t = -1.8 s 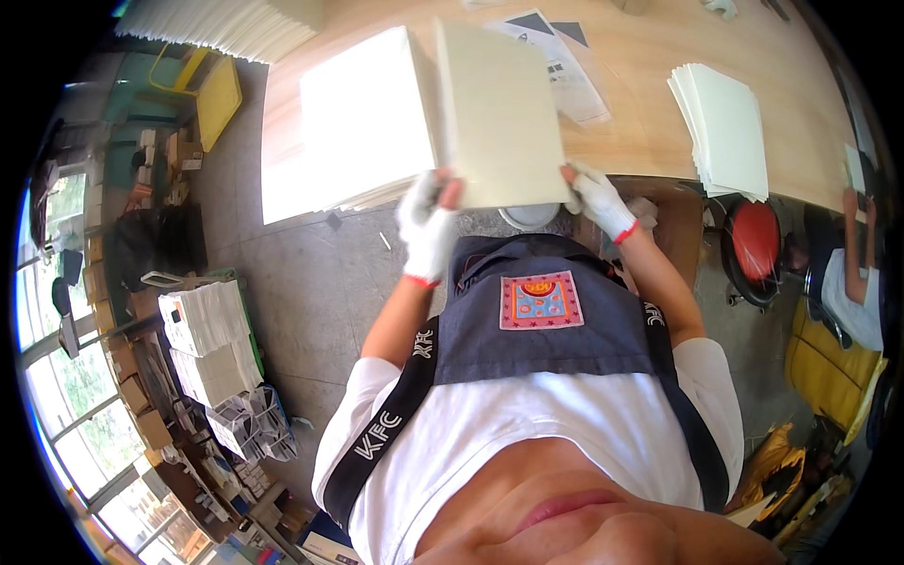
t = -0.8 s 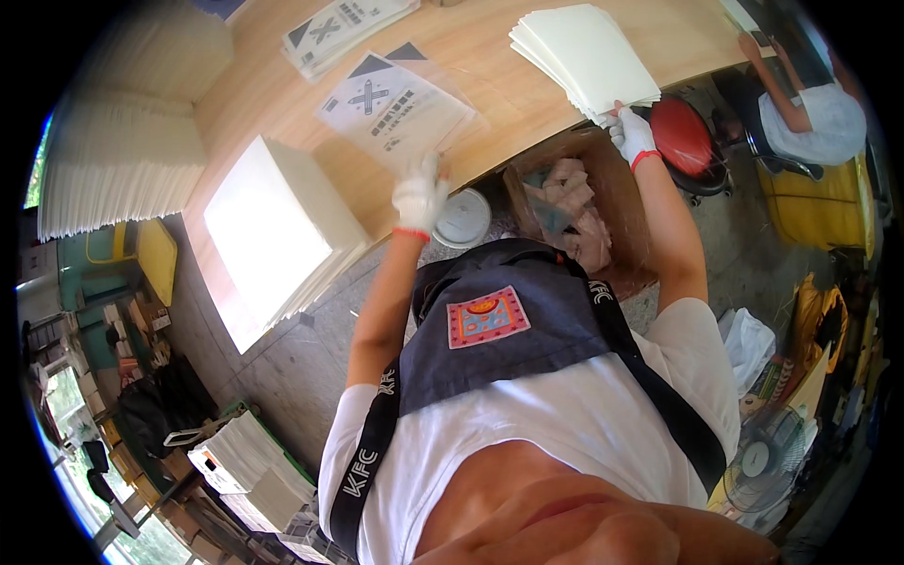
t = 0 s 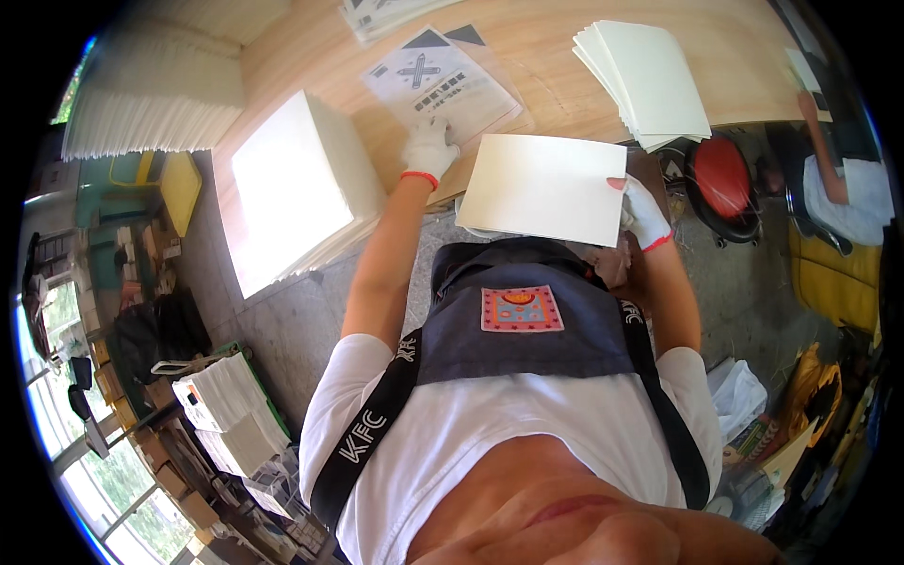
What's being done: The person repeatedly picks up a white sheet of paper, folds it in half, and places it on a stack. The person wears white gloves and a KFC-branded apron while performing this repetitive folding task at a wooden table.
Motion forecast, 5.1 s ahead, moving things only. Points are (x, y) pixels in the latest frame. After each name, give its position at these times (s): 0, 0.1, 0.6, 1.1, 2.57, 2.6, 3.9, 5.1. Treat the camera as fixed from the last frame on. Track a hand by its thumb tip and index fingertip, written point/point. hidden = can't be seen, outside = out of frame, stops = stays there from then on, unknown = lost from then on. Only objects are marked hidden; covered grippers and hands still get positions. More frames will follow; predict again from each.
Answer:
cream paper sheets: (545, 188) (535, 186) (533, 167) (510, 142) (463, 132) (463, 132) (268, 187) (290, 183)
clear printed plastic sleeve: (439, 90) (436, 91) (435, 91) (423, 91) (464, 142) (464, 142) (266, 189) (290, 183)
left hand: (447, 145)/(446, 128) (449, 145)/(447, 127) (433, 148)/(435, 132) (434, 148)/(431, 120) (444, 225)/(442, 217) (444, 225)/(439, 214) (249, 268)/(236, 252) (246, 216)/(254, 199)
right hand: (611, 178)/(599, 176) (602, 177)/(590, 177) (596, 166)/(588, 163) (558, 170)/(555, 168) (625, 197)/(622, 197) (638, 210)/(637, 209) (351, 189)/(364, 198) (320, 109)/(333, 87)

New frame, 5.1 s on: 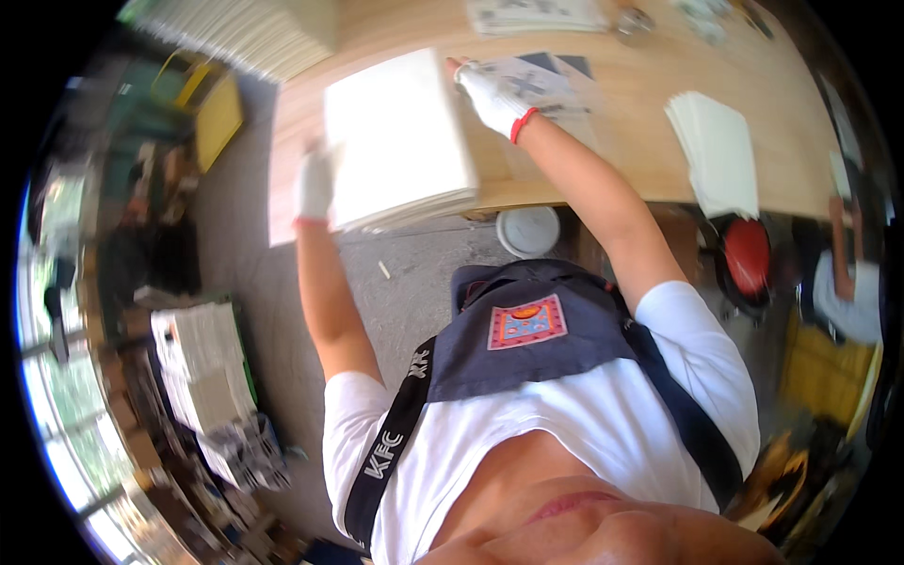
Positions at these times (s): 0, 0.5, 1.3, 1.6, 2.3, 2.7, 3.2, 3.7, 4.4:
cream paper sheets: (719, 153) (728, 168) (681, 160) (616, 195) (603, 187) (558, 155) (548, 141) (547, 148) (538, 147)
clear printed plastic sleeve: (537, 92) (537, 92) (545, 108) (548, 107) (539, 108) (560, 150) (553, 149) (552, 158) (542, 147)
left hand: (314, 151)/(325, 139) (444, 266)/(446, 255) (521, 157)/(529, 141) (516, 156)/(519, 145) (538, 166)/(551, 158) (555, 223)/(559, 222) (524, 219)/(525, 221) (498, 236)/(496, 224) (503, 203)/(492, 196)
right hand: (449, 73)/(461, 60) (719, 220)/(710, 219) (723, 207)/(717, 199) (659, 231)/(655, 224) (634, 240)/(628, 232) (583, 212)/(573, 209) (545, 223)/(541, 214) (666, 281)/(672, 279) (595, 183)/(603, 177)

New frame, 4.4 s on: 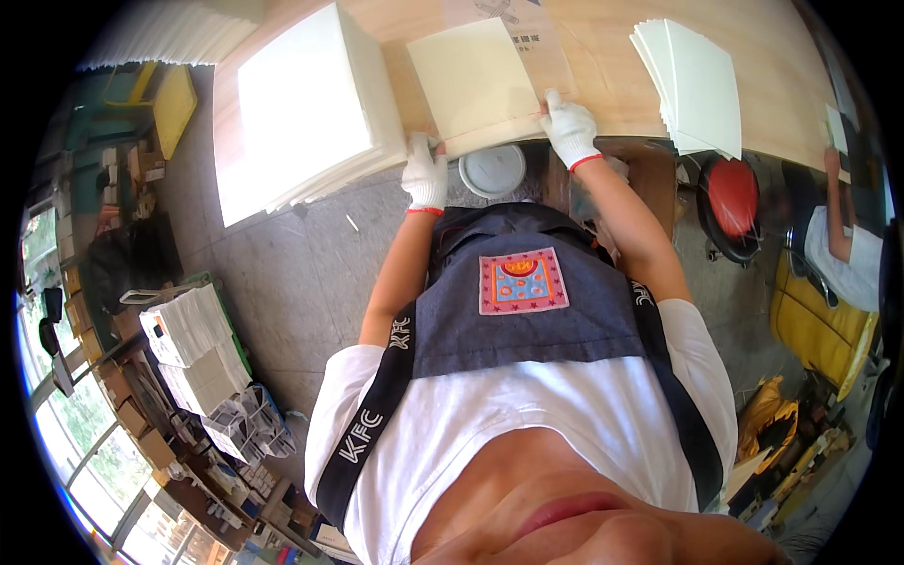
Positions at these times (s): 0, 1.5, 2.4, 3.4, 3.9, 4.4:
cream paper sheets: (473, 85) (482, 62) (482, 62) (502, 27) (304, 101) (301, 103)
clear printed plastic sleeve: (473, 85) (482, 65) (481, 67) (501, 27) (304, 101) (301, 103)
left hand: (443, 148)/(431, 142) (481, 141)/(476, 133) (435, 129)/(442, 123) (459, 56)/(439, 35) (271, 198)/(260, 181) (457, 182)/(453, 154)
right hand: (546, 115)/(556, 109) (496, 113)/(511, 102) (498, 124)/(494, 98) (555, 68)/(559, 87) (340, 92)/(378, 98) (682, 134)/(675, 131)

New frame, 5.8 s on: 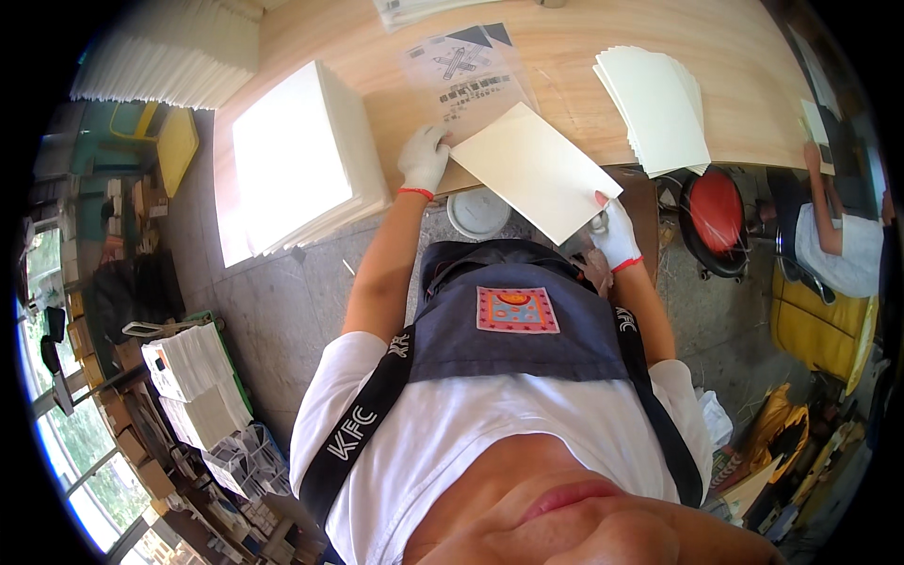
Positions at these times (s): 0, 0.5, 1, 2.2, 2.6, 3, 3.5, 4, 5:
cream paper sheets: (535, 171) (525, 169) (496, 177) (473, 119) (473, 130) (465, 136) (460, 144) (292, 155) (287, 157)
clear printed plastic sleeve: (468, 89) (460, 92) (434, 107) (474, 126) (476, 139) (465, 136) (458, 145) (291, 156) (287, 157)
left hand: (439, 147)/(447, 134) (467, 156)/(447, 141) (448, 175)/(467, 165) (450, 205)/(460, 203) (435, 221)/(432, 206) (441, 203)/(433, 204) (430, 197)/(422, 186) (257, 240)/(248, 228) (473, 149)/(475, 137)
right hand: (597, 192)/(592, 191) (584, 202)/(581, 194) (556, 205)/(553, 205) (466, 204)/(469, 198) (620, 261)/(621, 256) (527, 183)/(535, 179) (529, 184)/(518, 183) (356, 157)/(372, 172) (688, 157)/(679, 155)

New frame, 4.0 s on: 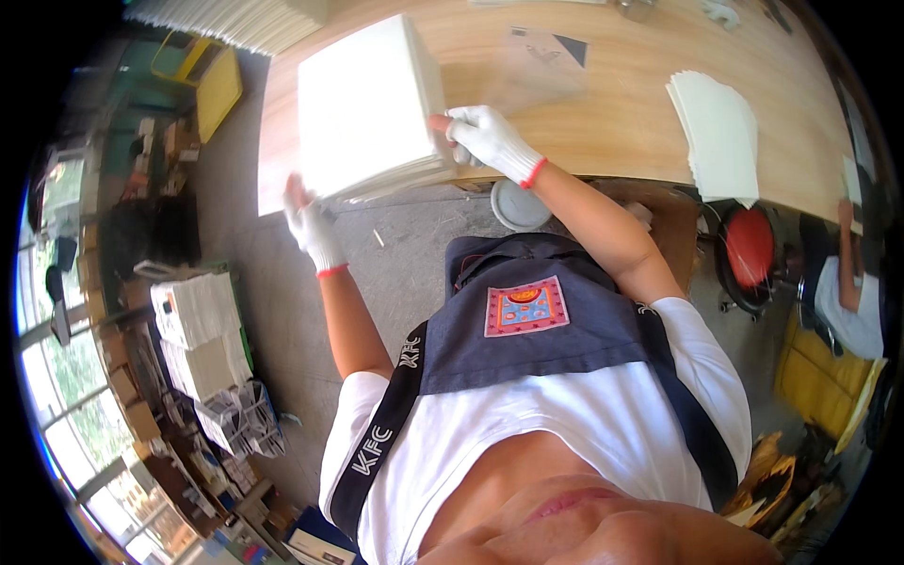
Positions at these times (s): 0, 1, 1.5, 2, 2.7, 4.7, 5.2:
cream paper sheets: (720, 136) (723, 138) (714, 120) (610, 184) (602, 170) (535, 130) (491, 116)
clear printed plastic sleeve: (542, 71) (542, 71) (558, 89) (563, 87) (551, 85) (536, 130) (490, 116)
left hand: (307, 190)/(298, 177) (540, 140)/(543, 130) (512, 133)/(522, 124) (514, 133)/(522, 120) (540, 147)/(530, 131) (492, 179)/(489, 183) (440, 186)/(436, 174)
right hand: (434, 123)/(445, 142) (737, 189)/(729, 185) (739, 172)/(737, 164) (649, 230)/(645, 214) (622, 232)/(618, 216) (595, 169)/(607, 172) (556, 164)/(543, 159)

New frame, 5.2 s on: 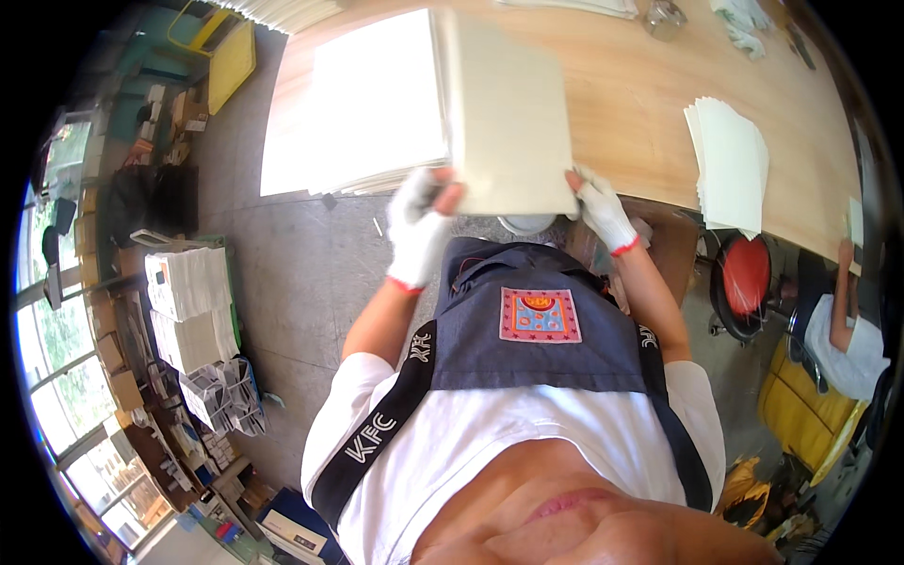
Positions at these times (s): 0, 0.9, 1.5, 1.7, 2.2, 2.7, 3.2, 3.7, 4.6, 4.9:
cream paper sheets: (510, 120) (310, 106) stops
clear printed plastic sleeve: (510, 120) (310, 106) stops
bunch of printed plastic sleeves: (572, 6) (572, 6) (572, 6) (572, 6) outside stops
left hand: (452, 185)/(448, 173) (463, 233)/(470, 222) (626, 34)/(622, 18) (605, 16)/outside (589, 0)/outside (592, 8)/(591, 1) outside outside (586, 2)/outside outside
right hand: (568, 175)/(555, 168) (740, 252)/(676, 277) (873, 232)/(863, 235) (832, 150)/(819, 141) (610, 23)/(604, 22) (607, 27)/(611, 23) (607, 15)/(603, 13) (604, 6)/(599, 11) (613, 10)/(599, 12) (603, 24)/(595, 25)

